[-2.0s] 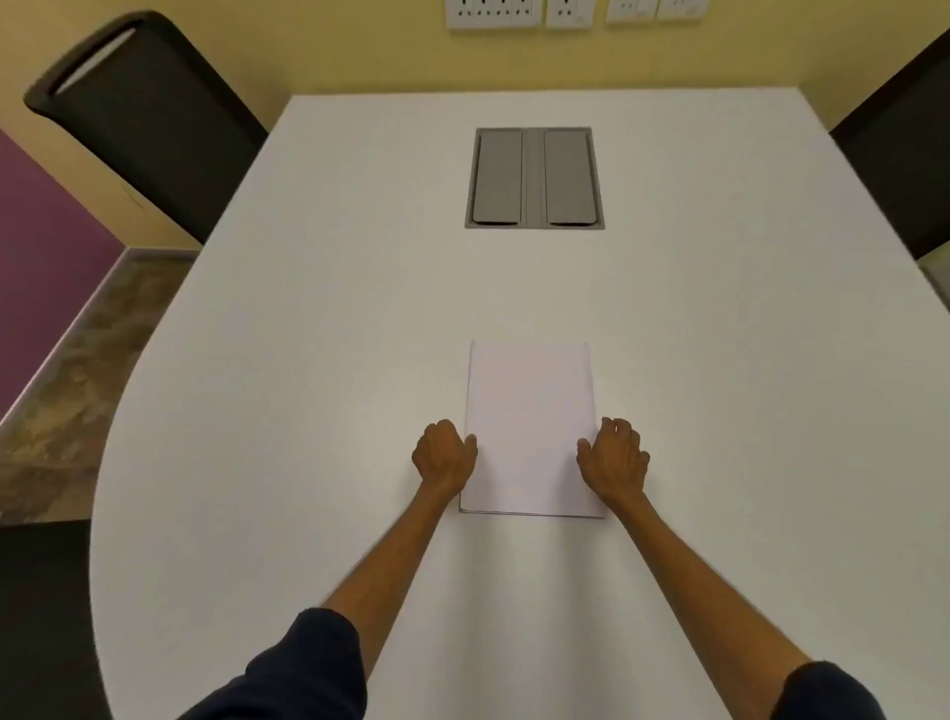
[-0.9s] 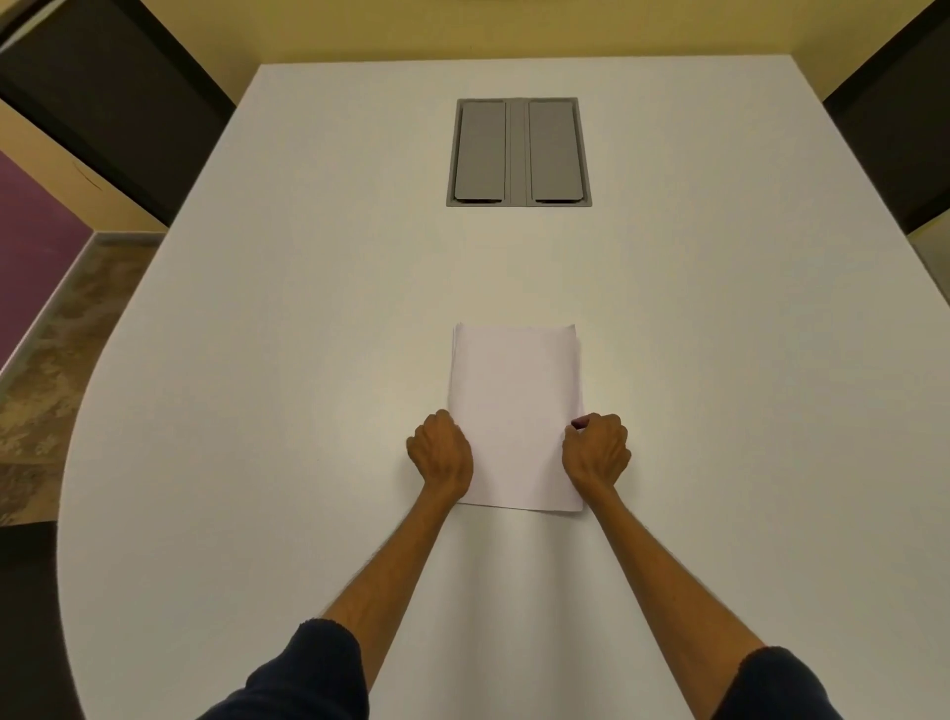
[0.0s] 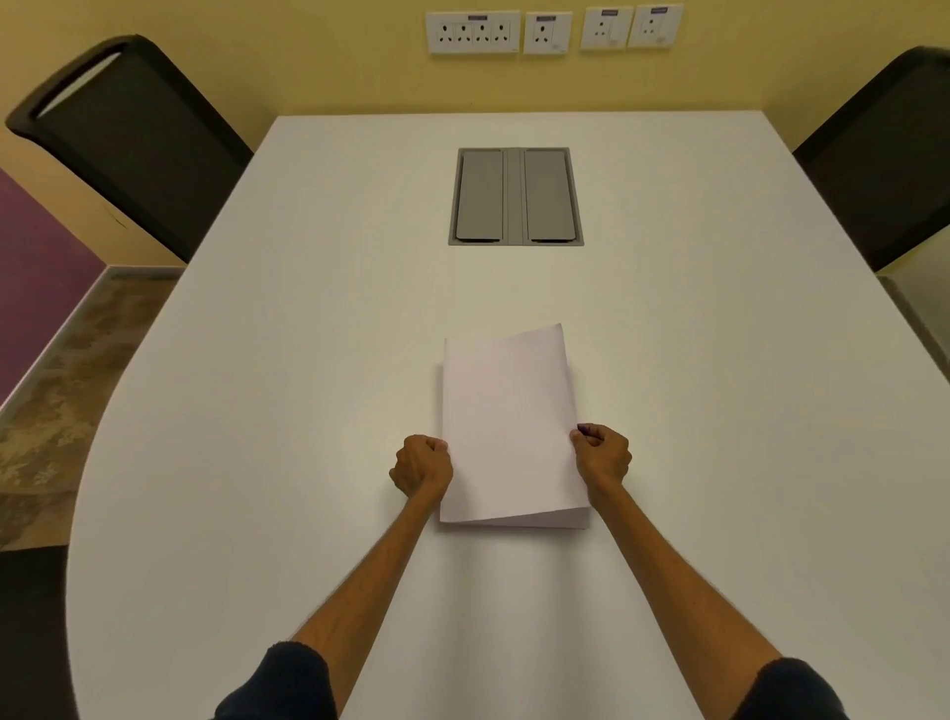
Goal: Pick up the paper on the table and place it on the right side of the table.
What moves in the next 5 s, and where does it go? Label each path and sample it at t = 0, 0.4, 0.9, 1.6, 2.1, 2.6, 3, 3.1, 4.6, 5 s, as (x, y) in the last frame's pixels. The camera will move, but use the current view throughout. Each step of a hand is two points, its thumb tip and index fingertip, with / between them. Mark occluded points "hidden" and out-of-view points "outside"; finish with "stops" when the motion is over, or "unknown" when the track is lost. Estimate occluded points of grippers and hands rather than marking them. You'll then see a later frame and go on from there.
white paper sheet: (509, 428) (517, 399) (598, 410) outside hidden hidden hidden hidden outside (931, 560)
left hand: (438, 447)/(445, 454) (438, 424)/(441, 437) (476, 426)/(483, 440) outside unknown
right hand: (576, 434)/(579, 430) (589, 419)/(595, 414) (713, 460)/(720, 442) outside unknown

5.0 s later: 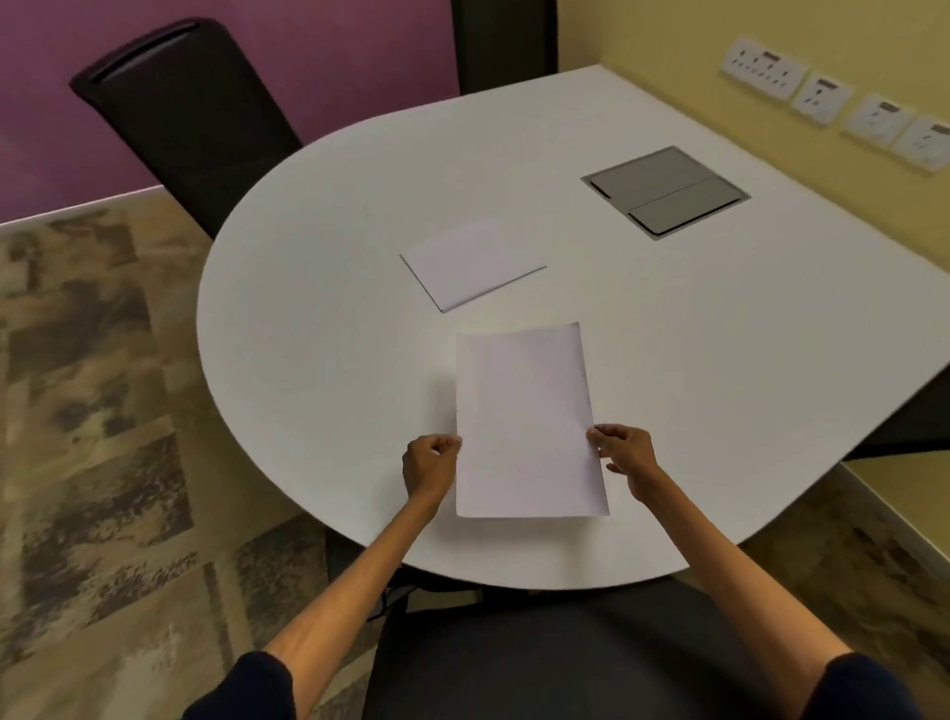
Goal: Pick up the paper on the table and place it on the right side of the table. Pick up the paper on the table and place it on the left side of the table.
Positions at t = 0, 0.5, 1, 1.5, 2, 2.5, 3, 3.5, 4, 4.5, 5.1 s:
white paper sheet: (525, 422) (518, 458) (520, 455) stops
left hand: (458, 439)/(461, 448) (458, 468)/(457, 473) (467, 469)/(459, 475) (475, 472)/(456, 443) (476, 514)/(472, 430) (484, 514)/(472, 430) (489, 498)/(472, 417) (481, 422)/(443, 370) (334, 427)/(264, 361) (4, 488)/outside outside
right hand: (591, 436)/(590, 437) (576, 467)/(578, 464) (578, 468)/(580, 460) (578, 465)/(584, 454) (560, 500)/(568, 430) (564, 497)/(571, 427) (559, 491)/(574, 420) (572, 394)/(588, 359) (466, 375)/(498, 319) (163, 406)/(227, 338) (143, 290)/(194, 252)

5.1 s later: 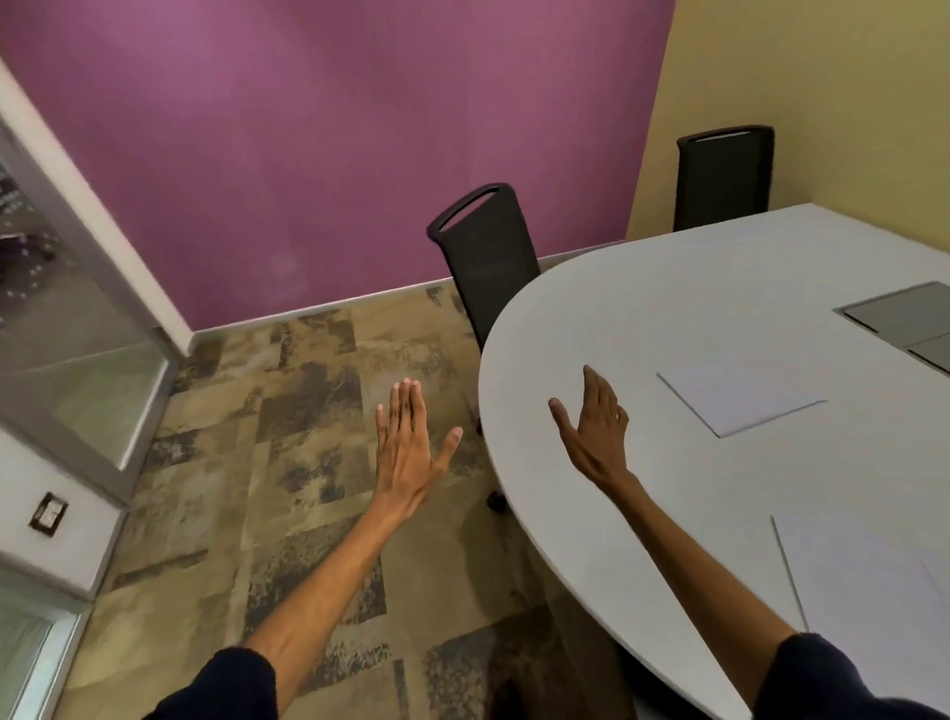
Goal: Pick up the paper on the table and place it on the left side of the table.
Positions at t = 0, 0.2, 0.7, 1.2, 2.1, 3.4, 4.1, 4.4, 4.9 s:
white paper sheet: (739, 395) (739, 395) (739, 395) (739, 395) (739, 395) (744, 378) (783, 306) (810, 292) (863, 434)
left hand: (455, 430)/(412, 385) (477, 374)/(443, 334) (560, 324)/(553, 292) (610, 329)/(624, 303) (684, 355)/(684, 339) (701, 349)/(695, 353) (715, 278)/(715, 284) (728, 265)/(729, 269) (750, 346)/(763, 362)
right hand: (558, 402)/(589, 371) (566, 369)/(596, 349) (643, 351)/(672, 349) (698, 366)/(717, 375) (746, 409)/(768, 421) (763, 402)/(764, 410) (777, 334)/(785, 343) (765, 323)/(776, 334) (723, 479)/(734, 504)

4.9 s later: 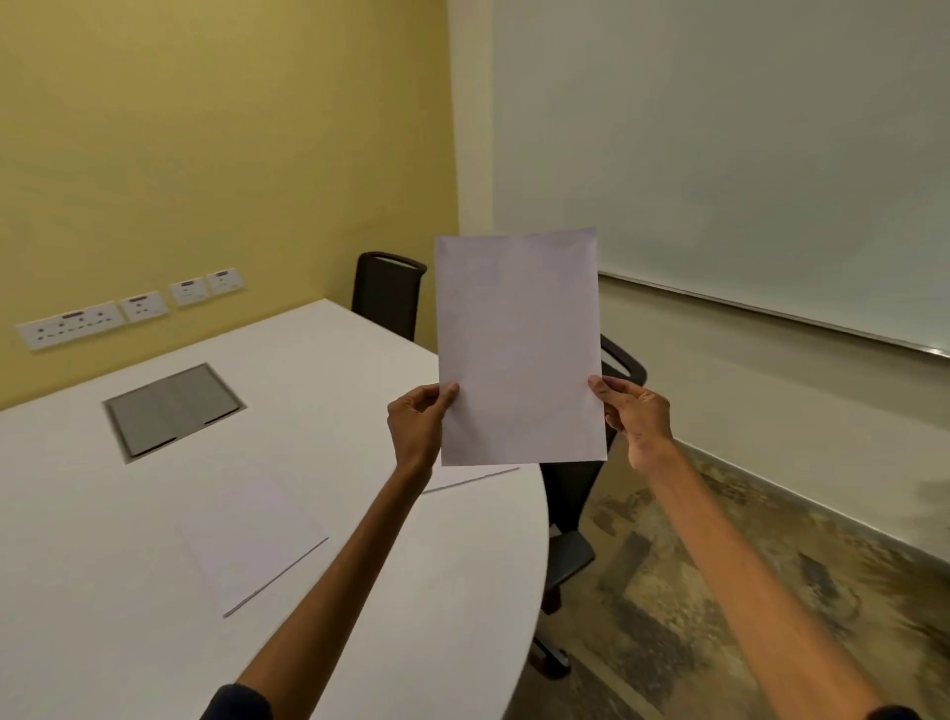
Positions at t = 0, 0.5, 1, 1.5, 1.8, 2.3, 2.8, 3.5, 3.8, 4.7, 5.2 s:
white paper sheet: (520, 347) (716, 338) (767, 312) (745, 262) (708, 255) (647, 233) (554, 225) (458, 222) (425, 222) (332, 250) (316, 283)
left hand: (454, 386)/(453, 388) (652, 371)/(646, 372) (713, 337)/(711, 340) (710, 280)/(708, 290) (680, 269)/(682, 282) (633, 248)/(633, 252) (548, 239)/(547, 244) (456, 234)/(456, 239) (427, 233)/(427, 238) (344, 261)/(343, 267) (338, 290)/(338, 296)
right hand: (589, 380)/(594, 381) (799, 374)/(795, 375) (838, 338)/(838, 339) (794, 283)/(793, 286) (747, 271)/(746, 273) (679, 240)/(678, 243) (582, 228)/(578, 231) (480, 223)/(479, 226) (445, 222)/(443, 226) (343, 244)/(343, 245) (318, 276)/(316, 280)

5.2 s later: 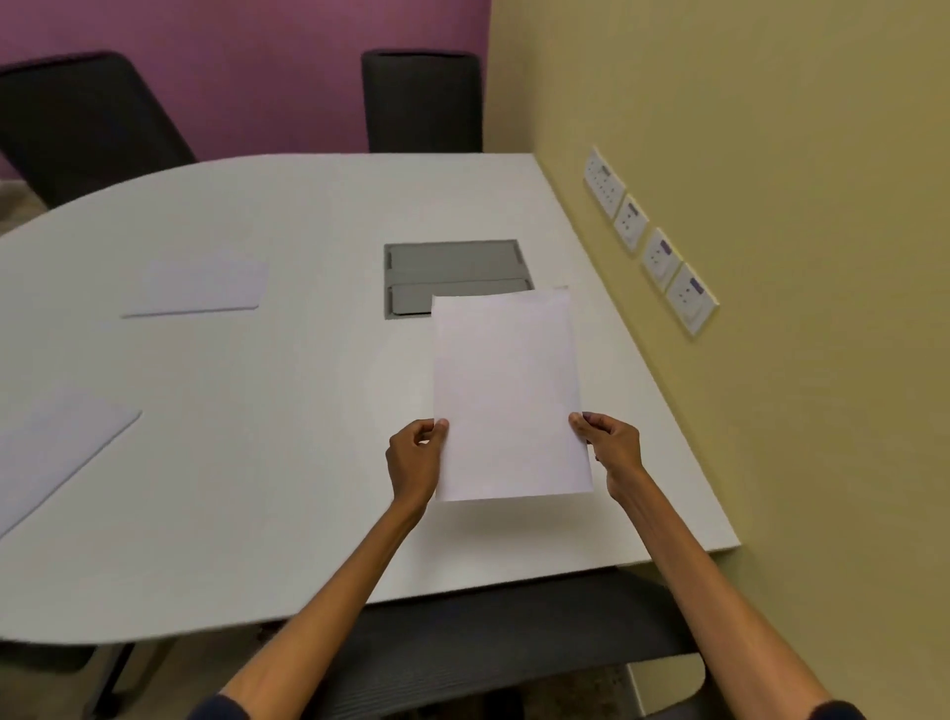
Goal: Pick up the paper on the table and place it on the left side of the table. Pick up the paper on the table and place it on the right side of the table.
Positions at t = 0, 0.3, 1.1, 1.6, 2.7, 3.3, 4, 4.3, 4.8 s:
white paper sheet: (509, 395) (485, 420) (484, 462) (486, 461) (485, 461) (485, 462) (482, 476) stops
left hand: (441, 423)/(442, 428) (424, 451)/(419, 459) (432, 488)/(431, 503) (435, 490)/(425, 494) (444, 518)/(434, 452) (443, 518)/(436, 452) (429, 434)/(387, 392) (351, 426)/(290, 384) (17, 563)/outside
right hand: (572, 422)/(574, 422) (537, 444)/(543, 444) (531, 478)/(538, 479) (533, 477)/(547, 476) (525, 512)/(520, 447) (524, 514)/(521, 448) (468, 422)/(480, 389) (408, 393)/(421, 351) (86, 482)/(110, 405)

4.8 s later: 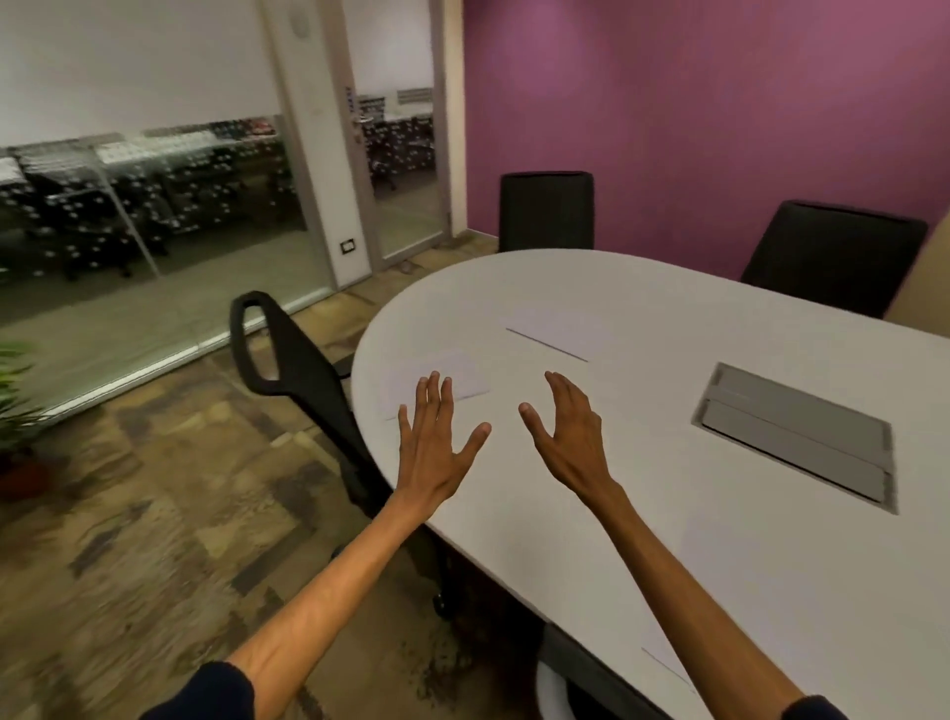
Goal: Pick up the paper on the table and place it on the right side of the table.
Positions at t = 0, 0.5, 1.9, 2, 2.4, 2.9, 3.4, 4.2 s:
left hand: (483, 425)/(445, 376) (187, 432)/(149, 398) (71, 267)/(42, 254) (75, 253)/(51, 242) (132, 225)/(125, 217) (239, 192)/(237, 186) (344, 188)/(347, 181) (471, 224)/(484, 219)
right hand: (526, 406)/(549, 374) (252, 392)/(281, 359) (114, 248)/(135, 234) (125, 237)/(147, 225) (175, 219)/(199, 212) (269, 194)/(292, 193) (369, 197)/(389, 198) (472, 241)/(485, 250)

